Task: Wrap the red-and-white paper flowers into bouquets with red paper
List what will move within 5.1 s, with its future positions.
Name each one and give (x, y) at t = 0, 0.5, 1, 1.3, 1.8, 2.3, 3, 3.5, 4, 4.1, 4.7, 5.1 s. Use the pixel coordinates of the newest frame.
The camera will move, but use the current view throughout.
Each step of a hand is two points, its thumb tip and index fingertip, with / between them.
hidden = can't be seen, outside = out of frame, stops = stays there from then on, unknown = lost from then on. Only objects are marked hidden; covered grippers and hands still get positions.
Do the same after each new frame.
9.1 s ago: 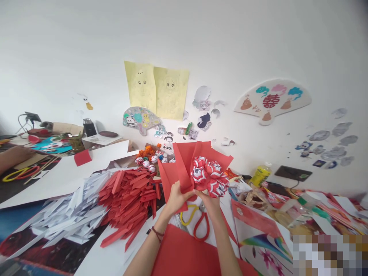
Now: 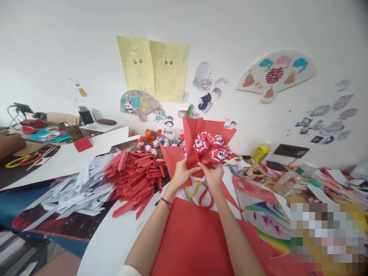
left hand: (200, 167)/(197, 162) (198, 165)/(196, 162) (200, 166)/(197, 161) (201, 167)/(198, 162) (201, 167)/(198, 161) (201, 166)/(198, 162) (198, 164)/(196, 170) (197, 164)/(198, 171) stops
right hand: (201, 163)/(211, 156) (204, 163)/(219, 150) (204, 164)/(204, 161) (206, 163)/(207, 161) (205, 163)/(207, 162) (206, 163)/(208, 163) (203, 164)/(203, 167) (201, 166)/(198, 164) (203, 166)/(200, 164) (202, 166)/(199, 164) (205, 164)/(206, 172) (203, 166)/(206, 170)

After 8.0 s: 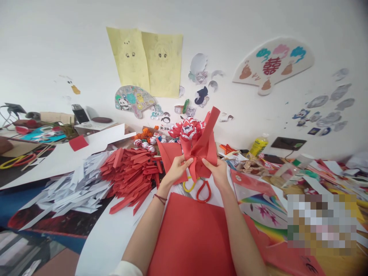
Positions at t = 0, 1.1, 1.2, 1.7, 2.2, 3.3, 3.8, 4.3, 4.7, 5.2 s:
red-and-white paper flower bouquet in red wrapping paper: (197, 139) (203, 140) (203, 139) (201, 139) (200, 139) (206, 143) (208, 143) (200, 140) (199, 142) (204, 144)

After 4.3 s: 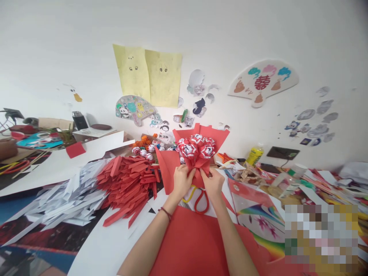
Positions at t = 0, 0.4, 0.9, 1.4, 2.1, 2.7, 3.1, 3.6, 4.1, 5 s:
red-and-white paper flower bouquet in red wrapping paper: (198, 149) (197, 151) (202, 153) (207, 153) (208, 151) (201, 147) (208, 152) (206, 153) (203, 153) (197, 151)
left hand: (194, 169)/(192, 176) (194, 172)/(193, 176) (192, 170)/(193, 172) (193, 172)/(195, 171) (199, 171)/(198, 172) (197, 168)/(197, 169) (198, 171)/(199, 168) (199, 172)/(200, 165) (198, 173)/(200, 168) (195, 169)/(195, 168)

